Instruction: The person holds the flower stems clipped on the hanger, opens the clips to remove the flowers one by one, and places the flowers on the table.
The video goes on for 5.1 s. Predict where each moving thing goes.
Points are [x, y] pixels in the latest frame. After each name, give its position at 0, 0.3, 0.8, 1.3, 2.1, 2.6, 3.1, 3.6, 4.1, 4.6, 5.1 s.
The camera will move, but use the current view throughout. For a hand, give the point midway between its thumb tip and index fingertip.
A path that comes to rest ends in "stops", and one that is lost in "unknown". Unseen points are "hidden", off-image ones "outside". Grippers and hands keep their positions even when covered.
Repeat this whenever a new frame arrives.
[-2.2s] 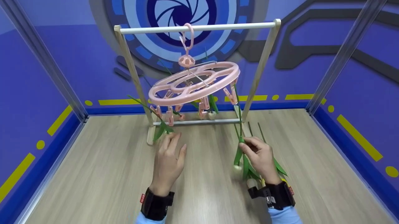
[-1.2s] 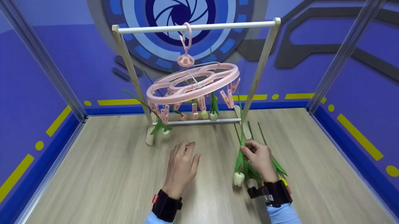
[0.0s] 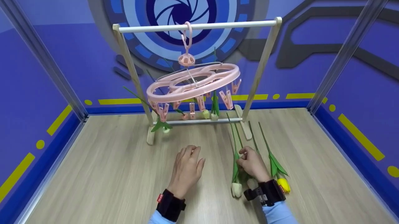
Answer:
white tulip: [236, 160] [235, 161] [235, 161] [235, 162] [226, 180] stops
white tulip: [155, 116] [155, 116] [155, 116] [155, 116] [155, 116] [155, 116] [155, 116] [155, 116] [162, 127] [172, 131] [179, 134]
left hand: [205, 155] [205, 155] [204, 155] [203, 154] [191, 148] [174, 139] [160, 122] [164, 118] [173, 127] [185, 132] [187, 128]
right hand: [240, 159] [241, 163] [239, 166] [238, 165] [242, 161] [240, 161] [235, 161] [225, 161] [222, 156] [219, 153] [204, 151]

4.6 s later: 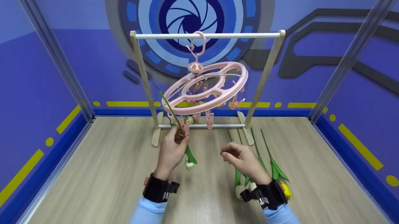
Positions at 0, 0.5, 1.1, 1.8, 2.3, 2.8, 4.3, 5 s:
white tulip: [180, 132] [187, 135] [194, 136] [203, 140] [205, 140] stops
left hand: [190, 134] [193, 130] [194, 133] [199, 132] [200, 130] [200, 127] [203, 130] [202, 130]
right hand: [223, 155] [208, 153] [201, 153] [207, 151] stops

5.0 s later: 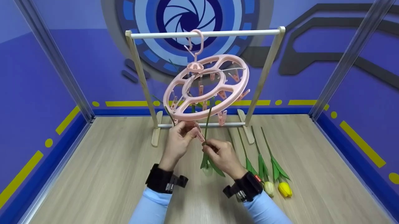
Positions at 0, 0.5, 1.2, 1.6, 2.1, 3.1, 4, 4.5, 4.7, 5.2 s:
white tulip: [206, 141] [206, 141] [207, 142] [208, 143] [211, 145] [230, 144] [233, 147] [231, 151] [228, 152] [225, 155]
left hand: [201, 129] [201, 130] [201, 129] [200, 128] [195, 126] [192, 133] [191, 148] [196, 152] [198, 153] [202, 156]
right hand: [206, 149] [206, 150] [207, 151] [208, 152] [212, 153] [228, 150] [233, 151] [231, 154] [229, 154] [228, 157]

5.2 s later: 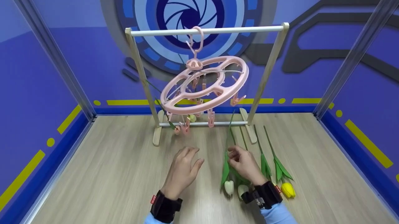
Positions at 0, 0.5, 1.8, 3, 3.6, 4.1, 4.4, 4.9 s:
white tulip: [227, 154] [224, 159] [221, 164] stops
pink tulip: [167, 115] [167, 115] [167, 115] [167, 115] [166, 114] [165, 114] [168, 116] [170, 126]
left hand: [204, 156] [207, 160] [205, 160] [178, 136] [169, 116] [173, 116] [175, 119] [180, 127]
right hand: [230, 157] [228, 163] [227, 169] [229, 162] [225, 153] [210, 131] [211, 125] [222, 128]

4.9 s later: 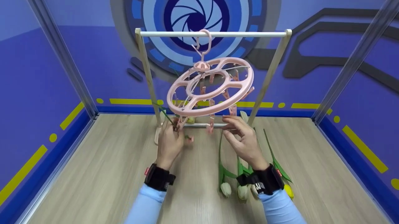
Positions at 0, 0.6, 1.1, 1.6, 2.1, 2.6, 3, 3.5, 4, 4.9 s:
pink tulip: [175, 125] [181, 133] [182, 136] [184, 137] [183, 138] [184, 138] [185, 137] [188, 136] [190, 138] [192, 141]
left hand: [183, 126] [188, 135] [188, 136] [190, 136] [189, 135] [190, 136] [190, 134] [192, 142] [194, 149] [196, 152]
right hand: [225, 128] [226, 137] [216, 141] [211, 139] [205, 131] [198, 129] [199, 129] [203, 129] [205, 128] [206, 131]

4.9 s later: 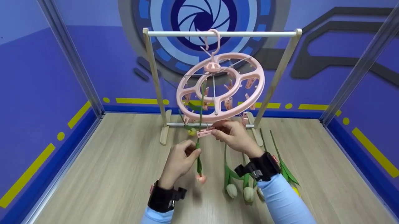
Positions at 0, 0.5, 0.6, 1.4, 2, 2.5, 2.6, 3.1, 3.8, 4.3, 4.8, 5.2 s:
pink tulip: [198, 142] [200, 142] [200, 142] [200, 142] [200, 141] [199, 142] [199, 141] [200, 141] [200, 140] [200, 140] [204, 144] [209, 151]
left hand: [202, 153] [203, 153] [203, 153] [204, 153] [203, 153] [203, 153] [203, 153] [203, 153] [203, 153] [202, 152] [205, 154] [210, 159]
right hand: [213, 133] [215, 134] [215, 134] [217, 134] [217, 133] [217, 134] [217, 134] [217, 133] [223, 133] [234, 136] [248, 139] [254, 143]

